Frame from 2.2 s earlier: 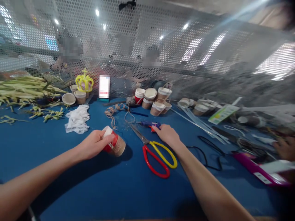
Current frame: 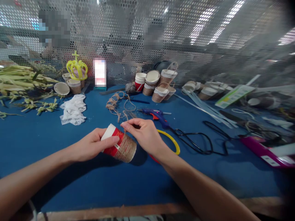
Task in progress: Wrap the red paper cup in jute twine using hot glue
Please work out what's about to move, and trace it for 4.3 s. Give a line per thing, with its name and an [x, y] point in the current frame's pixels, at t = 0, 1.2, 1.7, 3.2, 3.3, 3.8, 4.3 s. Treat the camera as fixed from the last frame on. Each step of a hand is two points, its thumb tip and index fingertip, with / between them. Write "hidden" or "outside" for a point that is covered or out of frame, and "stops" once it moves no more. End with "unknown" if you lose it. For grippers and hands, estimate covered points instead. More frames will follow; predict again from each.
red paper cup partly wrapped in twine: [119, 144] [113, 128] [113, 129] [111, 127] [113, 127] [115, 138] [115, 139]
left hand: [121, 138]/[118, 148] [113, 120]/[118, 120] [113, 121]/[119, 120] [114, 114]/[116, 124] [116, 119]/[117, 126] [121, 130]/[120, 134] [116, 127]/[117, 135]
right hand: [122, 123]/[121, 128] [119, 133]/[121, 116] [120, 133]/[120, 116] [117, 137]/[114, 119] [117, 138]/[114, 118] [118, 136]/[109, 115] [118, 108]/[112, 108]

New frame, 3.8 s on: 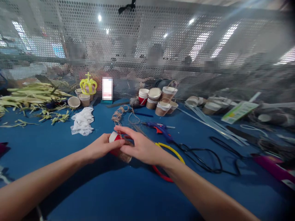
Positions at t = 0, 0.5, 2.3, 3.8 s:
red paper cup partly wrapped in twine: [120, 149] [120, 150] [115, 143] [115, 143]
blue hot glue gun: [160, 128] [160, 128] hidden [146, 160]
left hand: [125, 141]/[124, 146] [121, 139]/[122, 147] [116, 133]/[113, 147] [116, 132]/[113, 147]
right hand: [122, 147]/[115, 127] [123, 121]/[117, 121] unknown

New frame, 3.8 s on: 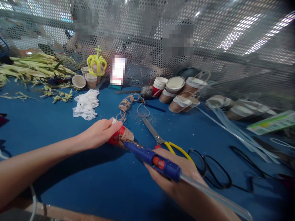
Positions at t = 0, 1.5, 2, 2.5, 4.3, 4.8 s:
blue hot glue gun: [153, 160] hidden [162, 144] [162, 142] hidden [155, 159]

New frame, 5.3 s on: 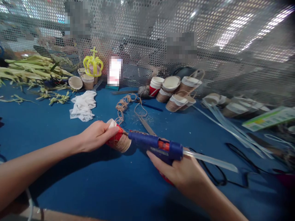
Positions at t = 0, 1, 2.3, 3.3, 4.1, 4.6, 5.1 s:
red paper cup partly wrapped in twine: [119, 139] [119, 139] [120, 141] [122, 150] stops
blue hot glue gun: [161, 140] [175, 115] [174, 125] stops
loose jute twine: [124, 105] [124, 105] [128, 106] [130, 110] stops
left hand: [119, 128]/[113, 143] [119, 130]/[105, 141] [121, 128]/[113, 142] [125, 134]/[119, 151] [122, 137]/[117, 154] [122, 138]/[111, 157] [120, 140]/[110, 157]

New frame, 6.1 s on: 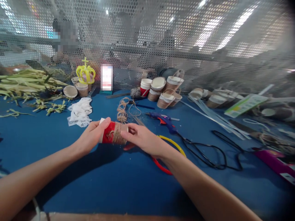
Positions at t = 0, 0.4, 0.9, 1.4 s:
red paper cup partly wrapped in twine: [114, 133] [116, 126] [116, 136] [120, 140]
left hand: [113, 118]/[119, 130] [119, 136]/[120, 127] [118, 126]/[119, 133] [121, 139]/[120, 141]
right hand: [121, 129]/[118, 132] [124, 122]/[123, 128] [125, 147]/[125, 130] [122, 153]/[121, 129]

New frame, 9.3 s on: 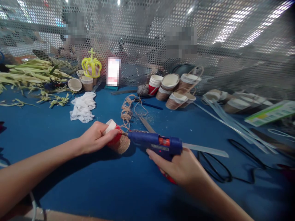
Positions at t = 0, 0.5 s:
blue hot glue gun: [156, 144] [152, 137]
left hand: [118, 131]/[111, 144] [116, 132]/[105, 142]
right hand: [147, 149]/[147, 152] [144, 144]/[156, 159]

